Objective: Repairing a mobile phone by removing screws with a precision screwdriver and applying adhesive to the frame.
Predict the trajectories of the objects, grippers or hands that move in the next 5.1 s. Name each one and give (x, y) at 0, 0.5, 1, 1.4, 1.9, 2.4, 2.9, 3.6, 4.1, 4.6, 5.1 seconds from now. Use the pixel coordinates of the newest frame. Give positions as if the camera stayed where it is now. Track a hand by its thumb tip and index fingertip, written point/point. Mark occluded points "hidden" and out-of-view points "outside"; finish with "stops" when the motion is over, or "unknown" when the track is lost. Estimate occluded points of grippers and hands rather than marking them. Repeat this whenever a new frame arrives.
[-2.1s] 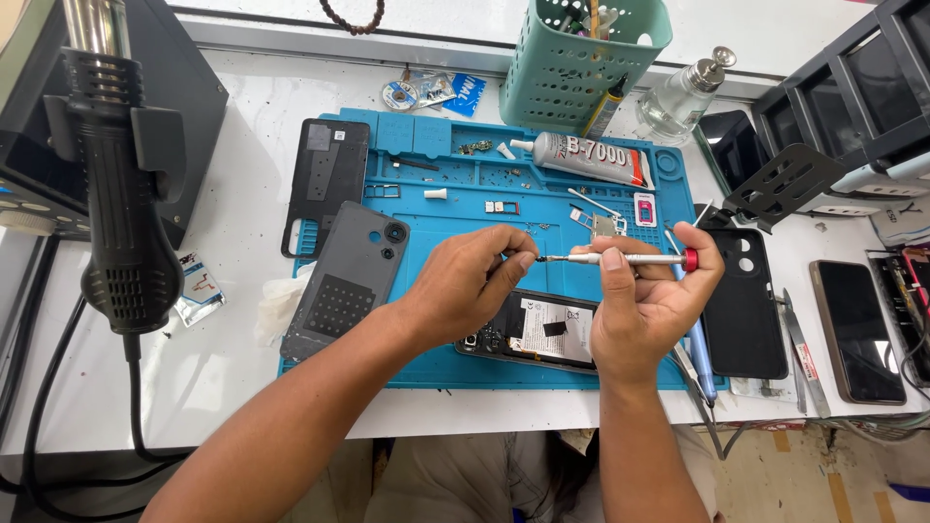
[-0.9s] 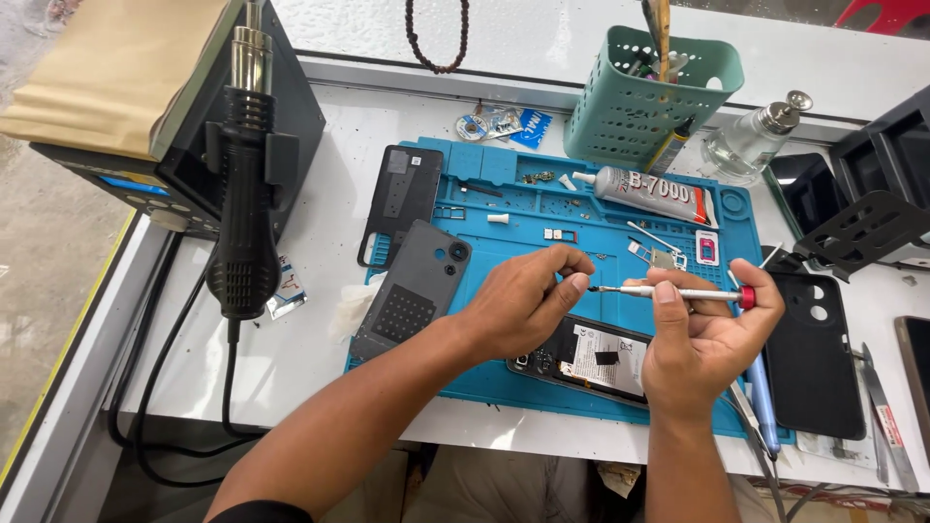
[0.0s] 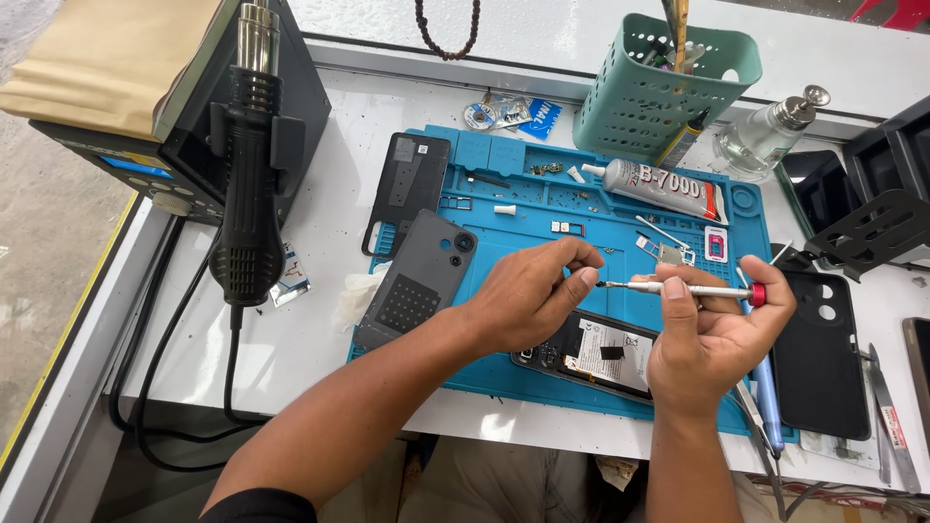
silver precision screwdriver with red cap: (686, 291) (680, 289) (678, 283) (665, 285) (665, 284) (664, 288) (667, 284) (634, 302) (618, 301) (626, 293) (620, 293)
left hand: (592, 277)/(598, 269) (582, 273)/(586, 266) (577, 274)/(585, 272) (579, 274)/(588, 272) (579, 277)/(586, 275) (580, 280)/(584, 281) (579, 277)/(567, 285) (555, 261)/(538, 261) (563, 269)/(541, 268) (562, 261)/(557, 262) (574, 262)/(561, 262)
right hand: (677, 280)/(745, 267) (675, 277)/(748, 258) (677, 273)/(753, 255) (673, 274)/(681, 276) (673, 274)/(678, 272) (668, 276)/(695, 276) (669, 274)/(723, 271) (622, 296)/(668, 265) (600, 298)/(641, 265) (602, 293)/(607, 296) unknown

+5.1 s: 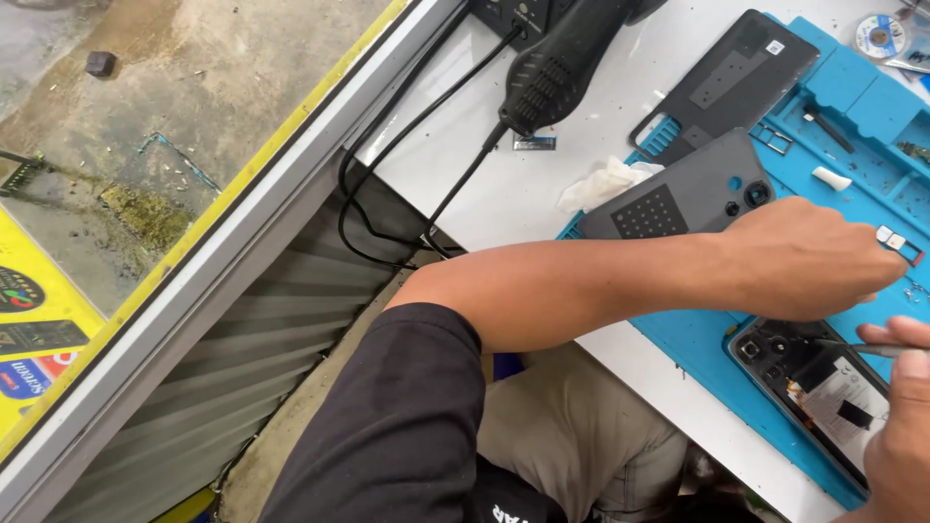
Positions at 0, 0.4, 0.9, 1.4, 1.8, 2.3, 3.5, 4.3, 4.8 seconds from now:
left hand: (868, 290)/(846, 280) (857, 310)/(824, 288) (852, 300)/(813, 282) (860, 295)/(815, 287) (876, 313)/(886, 331) (916, 341)/(909, 352) outside/(925, 339) (920, 334)/(915, 348) (899, 298)/outside

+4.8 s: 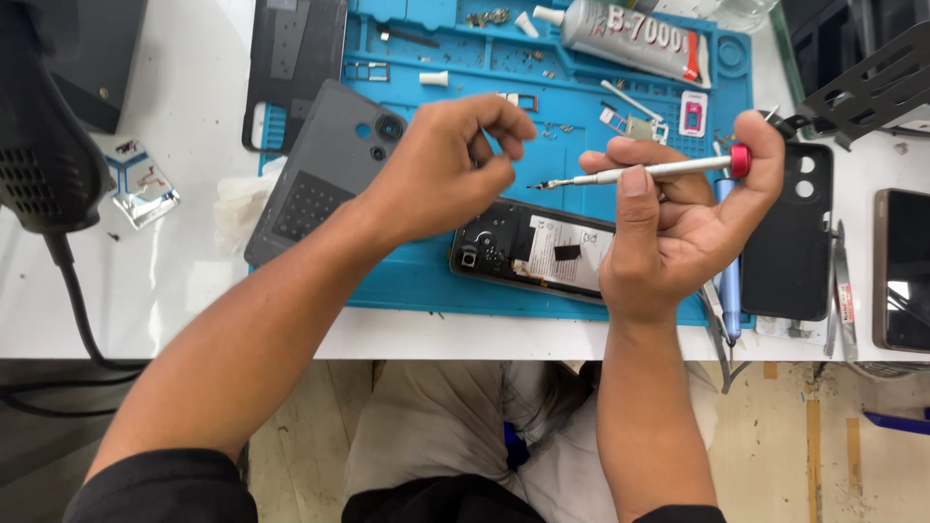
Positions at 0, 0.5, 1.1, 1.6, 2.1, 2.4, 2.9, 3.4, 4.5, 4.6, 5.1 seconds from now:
silver precision screwdriver with red cap: (645, 173) (516, 226) (512, 227) (511, 228) (504, 242) (496, 237) (496, 231) (493, 239) (509, 228) (554, 205) (669, 166)
left hand: (503, 154)/(530, 139) (477, 100)/(488, 86) (484, 103)/(493, 86) (484, 104)/(493, 84) (484, 104)/(492, 85) (484, 103)/(491, 84) (481, 105)/(490, 83) (485, 110)/(493, 88) (502, 115)/(512, 92) (511, 117)/(519, 93) (560, 198)/(560, 186)
right hand: (635, 169)/(733, 124) (508, 240)/(545, 172) (502, 241)/(535, 175) (502, 243)/(535, 177) (481, 256)/(515, 205) (478, 253)/(499, 200) (490, 249)/(514, 183) (490, 242)/(508, 189) (502, 237)/(535, 179) (544, 210)/(603, 146) (670, 151)/(755, 110)

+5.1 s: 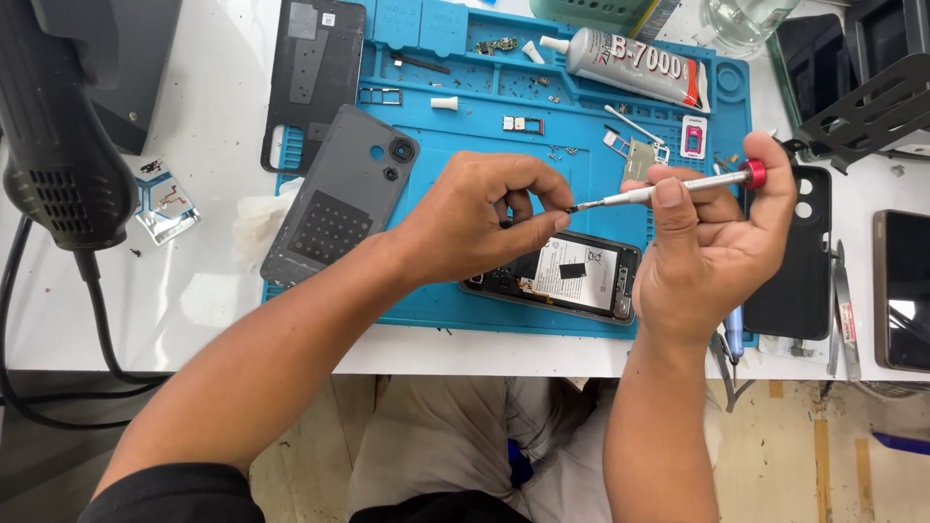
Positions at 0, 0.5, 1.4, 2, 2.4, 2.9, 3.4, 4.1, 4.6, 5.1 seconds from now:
silver precision screwdriver with red cap: (670, 190) (674, 190) (665, 200) (522, 271) (518, 273) (517, 275) (524, 261) (513, 268) stops
left hand: (566, 219)/(566, 208) (556, 195)/(561, 205) (546, 174)/(549, 193) (457, 90)/(487, 113) (462, 96)/(489, 115) (464, 96)/(489, 123) (479, 98)/(500, 123) (484, 104)/(504, 127) (487, 106)/(507, 129) (492, 112)/(509, 135)
right hand: (671, 176)/(752, 138) (677, 178)/(764, 144) (662, 195)/(747, 155) (512, 276)/(543, 225) (509, 276)/(536, 226) (507, 292)/(525, 237) (508, 276)/(535, 224) (499, 283)/(520, 225) (484, 298)/(510, 236) (495, 293)/(510, 234)

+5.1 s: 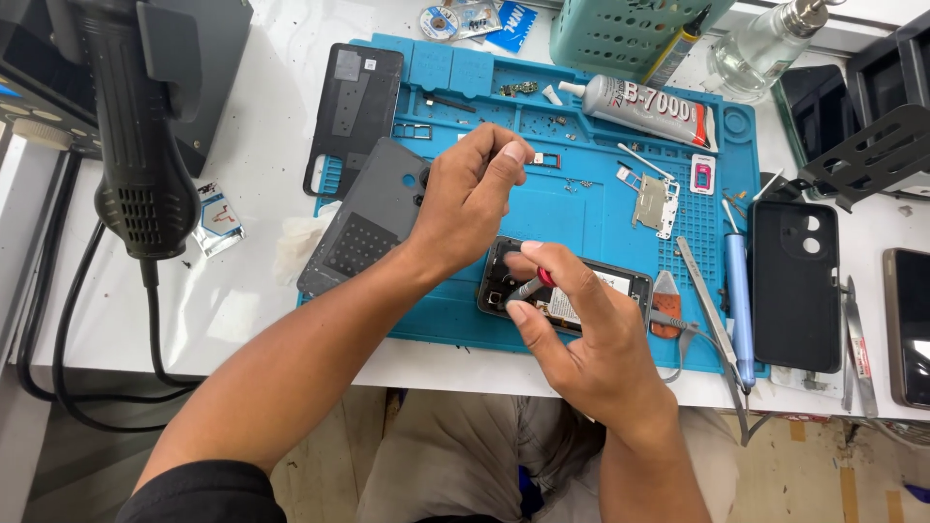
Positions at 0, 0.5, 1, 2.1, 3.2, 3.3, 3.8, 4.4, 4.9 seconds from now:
silver precision screwdriver with red cap: (529, 288) (533, 287) (649, 229) (657, 232) (665, 235) (663, 236) (650, 237) (565, 251) (551, 251)
left hand: (515, 146)/(529, 167) (523, 151)/(535, 170) (561, 224)/(577, 238) (558, 225)/(559, 239) (563, 212)/(560, 244) (561, 212)/(558, 244) (554, 202)/(556, 226) (460, 114)/(483, 117) (453, 106)/(468, 126)
right hand: (513, 308)/(529, 253) (515, 300)/(541, 243) (636, 230)/(713, 190) (647, 231)/(736, 202) (660, 233)/(753, 213) (658, 233)/(750, 213) (643, 237)/(736, 211) (557, 252)/(607, 212) (546, 253)/(587, 220)

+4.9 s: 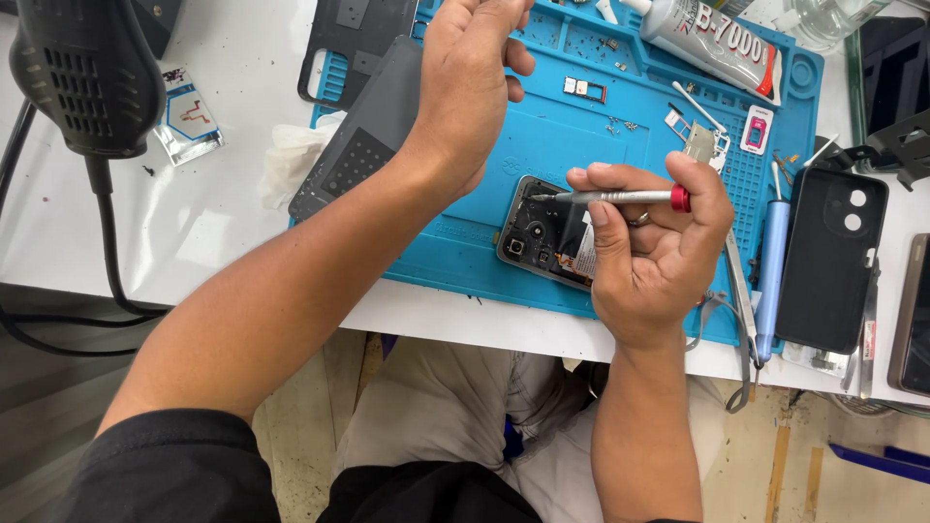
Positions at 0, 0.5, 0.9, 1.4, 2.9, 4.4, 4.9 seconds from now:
silver precision screwdriver with red cap: (612, 198) (586, 187) (587, 159) (580, 162) (750, 177) (765, 192) (759, 193)
left hand: outside/(525, 26) (520, 4)/(537, 22) (528, 3)/(547, 9) (536, 12)/(545, 36) (636, 163)/(627, 179) (633, 145)/(618, 185) (630, 148)/(622, 183)
right hand: (603, 200)/(668, 163) (577, 195)/(630, 141) (560, 158)/(606, 100) (566, 170)/(605, 95) (715, 172)/(850, 141) (740, 187)/(875, 178) (732, 192)/(861, 180)

